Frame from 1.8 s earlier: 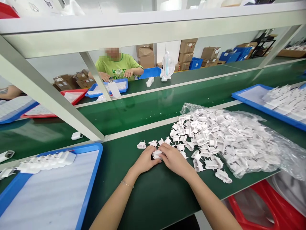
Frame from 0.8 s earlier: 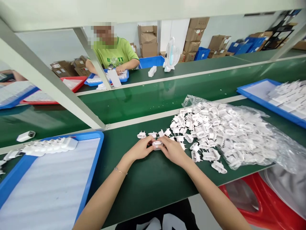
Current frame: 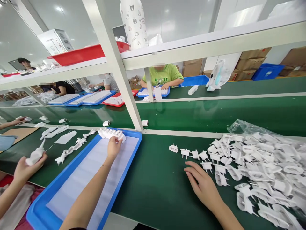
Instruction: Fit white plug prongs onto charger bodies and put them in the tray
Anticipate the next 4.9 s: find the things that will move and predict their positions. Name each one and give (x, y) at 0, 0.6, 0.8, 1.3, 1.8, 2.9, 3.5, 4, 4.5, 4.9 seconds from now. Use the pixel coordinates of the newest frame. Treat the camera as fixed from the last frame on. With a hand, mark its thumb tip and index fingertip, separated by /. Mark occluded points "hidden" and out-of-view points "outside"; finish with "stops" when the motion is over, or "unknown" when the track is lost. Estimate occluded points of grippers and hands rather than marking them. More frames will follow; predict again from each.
white charger body: (145, 123) (145, 123) (160, 121) (163, 131) (175, 159) (181, 164) (182, 165) (184, 167) (123, 135) (126, 136)
white plug prong cap: (185, 153) (185, 153) (185, 153) (193, 150) (203, 146) (188, 162) (188, 163) (187, 159) (123, 132) (124, 133)
left hand: (122, 139)/(117, 140) (144, 133)/(145, 131) (155, 126)/(156, 119) (163, 130)/(167, 128) (183, 164)/(186, 158) (187, 169)/(186, 168) (186, 163)/(187, 165) (186, 165)/(186, 166) (126, 137)/(122, 134) (128, 137)/(122, 138)
right hand: (189, 174)/(184, 171) (193, 171)/(187, 169) (198, 166)/(192, 164) (188, 155)/(179, 148) (202, 148)/(204, 142) (189, 163)/(186, 162) (188, 164)/(189, 165) (189, 171)/(191, 160) (189, 176)/(187, 169) (192, 174)/(190, 174)

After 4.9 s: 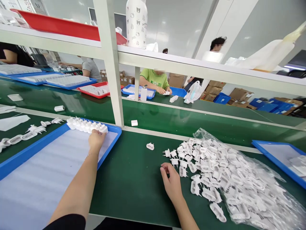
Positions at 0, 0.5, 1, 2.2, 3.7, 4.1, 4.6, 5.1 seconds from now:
white charger body: (134, 123) (141, 123) (145, 129) (155, 151) (144, 150) (104, 133) (109, 131) (109, 131)
white plug prong cap: (150, 146) (150, 146) (148, 144) (157, 147) (144, 145) (104, 129) (108, 127) (108, 127)
white charger body: (59, 109) (59, 109) (59, 109) (59, 109) (59, 109) (59, 109) (59, 109) (106, 113)
white plug prong cap: (167, 153) (167, 153) (167, 153) (167, 153) (167, 153) (167, 153) (167, 153) (174, 151)
left hand: (106, 132)/(98, 132) (144, 126)/(142, 120) (146, 132)/(146, 125) (155, 154)/(154, 151) (140, 151)/(141, 148) (106, 135)/(101, 134) (118, 138)/(111, 144) (155, 135)/(156, 137)
right hand: (163, 168)/(162, 169) (169, 164)/(168, 162) (145, 143)/(151, 142) (159, 147)/(158, 145) (149, 151)/(148, 146) (146, 158)/(142, 161) (147, 157)/(144, 160) (165, 153)/(163, 147)

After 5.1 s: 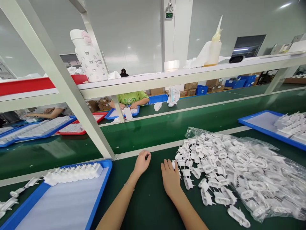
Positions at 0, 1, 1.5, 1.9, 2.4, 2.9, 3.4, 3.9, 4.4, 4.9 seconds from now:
white charger body: (105, 149) (131, 141) (157, 166) (157, 168) (157, 169) (154, 171) (100, 173) (104, 168) stops
white plug prong cap: (173, 164) (165, 154) (166, 155) (158, 163) (158, 164) (156, 169) (98, 169) (102, 163) stops
left hand: (149, 154)/(151, 156) (133, 141)/(129, 136) (159, 169)/(162, 163) (160, 171)/(160, 168) (157, 166)/(159, 166) (155, 176)/(152, 175) (104, 176)/(97, 180) (107, 172)/(100, 184) (150, 158)/(151, 159) (155, 160)/(156, 164)
right hand: (165, 170)/(161, 164) (167, 155)/(164, 152) (167, 157)/(167, 154) (160, 164)/(158, 163) (161, 165)/(159, 165) (159, 170)/(158, 162) (154, 175)/(151, 172) (154, 175)/(152, 174) (159, 171)/(155, 171) (157, 171)/(155, 172)

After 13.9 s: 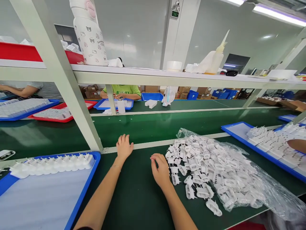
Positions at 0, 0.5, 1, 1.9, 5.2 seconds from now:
white charger body: hidden hidden (133, 135) (160, 177) (140, 147)
white plug prong cap: hidden hidden hidden (183, 166) (138, 140)
right hand: (155, 160)/(150, 160) (159, 157)/(155, 155) (193, 150)/(187, 147) (182, 172)/(181, 163) (142, 160)/(146, 150)

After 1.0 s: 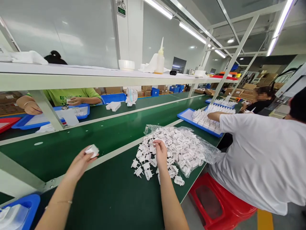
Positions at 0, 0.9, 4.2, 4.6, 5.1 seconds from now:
white charger body: (92, 151) (133, 184) (103, 163) (72, 185) hidden
white plug prong cap: hidden (153, 162) (99, 155) (73, 174) hidden
left hand: (93, 151)/(93, 147) (132, 189)/(133, 185) (100, 162)/(92, 153) (69, 189)/(64, 184) unknown
right hand: (157, 144)/(153, 143) (153, 168)/(152, 159) (109, 177)/(112, 163) (107, 192)/(103, 186) (107, 191)/(103, 192)

